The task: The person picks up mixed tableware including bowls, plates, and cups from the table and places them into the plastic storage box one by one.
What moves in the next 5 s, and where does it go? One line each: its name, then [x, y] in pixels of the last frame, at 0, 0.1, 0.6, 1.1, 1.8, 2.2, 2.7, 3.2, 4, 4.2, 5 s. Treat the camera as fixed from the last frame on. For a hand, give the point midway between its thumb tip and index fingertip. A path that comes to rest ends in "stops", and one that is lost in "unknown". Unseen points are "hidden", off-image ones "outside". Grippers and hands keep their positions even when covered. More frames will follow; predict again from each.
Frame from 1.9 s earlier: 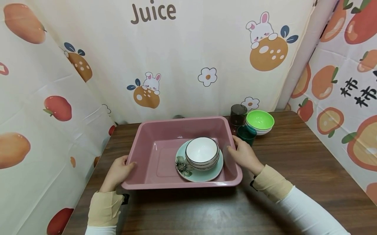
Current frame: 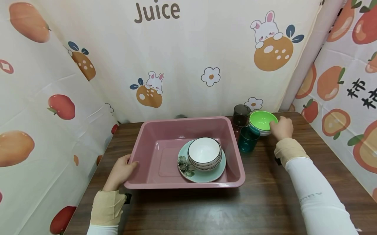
green plastic bowl: [263, 120] [263, 120] [263, 121] [263, 121] [264, 112] [259, 109] [244, 114] [230, 122] [218, 129] [216, 131] [206, 140]
left hand: [136, 162] [136, 162] [136, 162] [136, 162] [136, 162] [137, 162] [136, 160] [128, 147] [173, 132] [184, 130] [197, 137]
right hand: [279, 120] [278, 124] [278, 127] [280, 124] [278, 118] [274, 110] [259, 113] [245, 118] [232, 125] [230, 127] [220, 136]

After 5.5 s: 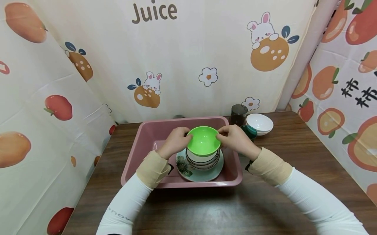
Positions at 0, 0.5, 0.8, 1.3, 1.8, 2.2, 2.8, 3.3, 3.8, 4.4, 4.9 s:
green plastic bowl: [204, 141] [201, 141] [199, 145] [200, 147] stops
left hand: [192, 137] [190, 137] [189, 140] [188, 144] [189, 145] [191, 144] [190, 145] [187, 139] [174, 135] [134, 136] [129, 153]
right hand: [216, 136] [225, 133] [230, 133] [232, 137] [230, 140] [229, 140] [229, 141] [229, 140] [230, 141] [231, 145] [231, 145]

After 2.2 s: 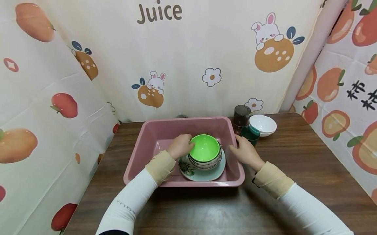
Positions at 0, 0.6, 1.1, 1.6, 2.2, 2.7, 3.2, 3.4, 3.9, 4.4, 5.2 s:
left hand: [193, 144] [193, 144] [190, 139] [177, 134] [137, 135] [132, 151] [138, 161] stops
right hand: [232, 141] [232, 141] [232, 141] [233, 141] [233, 145] [233, 145] [233, 145] [233, 145] [235, 141] [255, 116] [278, 123]

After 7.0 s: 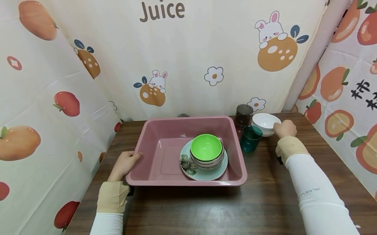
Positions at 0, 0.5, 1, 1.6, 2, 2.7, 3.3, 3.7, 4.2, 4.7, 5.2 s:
white plastic bowl: [266, 122] [269, 113] [259, 107] [237, 115] [222, 129] [216, 137] [213, 138] [208, 140] [206, 143] [203, 141] [202, 137]
left hand: [140, 158] [140, 159] [140, 158] [140, 158] [141, 157] [132, 137] [162, 133] [188, 140] [194, 142] [188, 141] [189, 135]
right hand: [283, 127] [284, 118] [274, 108] [252, 112] [236, 125] [229, 132] [226, 133] [221, 135] [218, 137] [216, 136] [235, 132]

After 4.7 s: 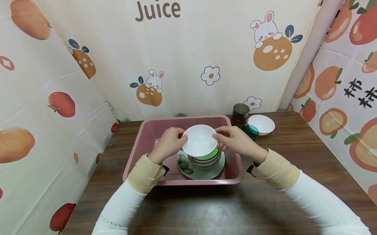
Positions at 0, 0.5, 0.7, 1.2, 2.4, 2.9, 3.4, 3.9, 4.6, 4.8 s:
left hand: [185, 140] [186, 134] [188, 136] [190, 139] [192, 142] [192, 143] [187, 136] [167, 129] [129, 143] [133, 150]
right hand: [213, 135] [231, 131] [233, 134] [235, 139] [233, 144] stops

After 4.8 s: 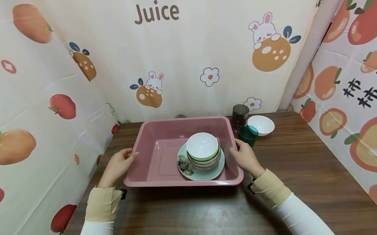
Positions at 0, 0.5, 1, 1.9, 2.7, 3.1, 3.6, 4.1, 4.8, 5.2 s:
white plastic bowl: [261, 125] [261, 125] [261, 125] [261, 125] [261, 125] [261, 125] [263, 126] [269, 116] [253, 108] [237, 115]
left hand: [133, 151] [137, 158] stops
right hand: [232, 144] [232, 144] [237, 139] [269, 111] [273, 131] [271, 133] [277, 133] [281, 123] [267, 110] [251, 114]

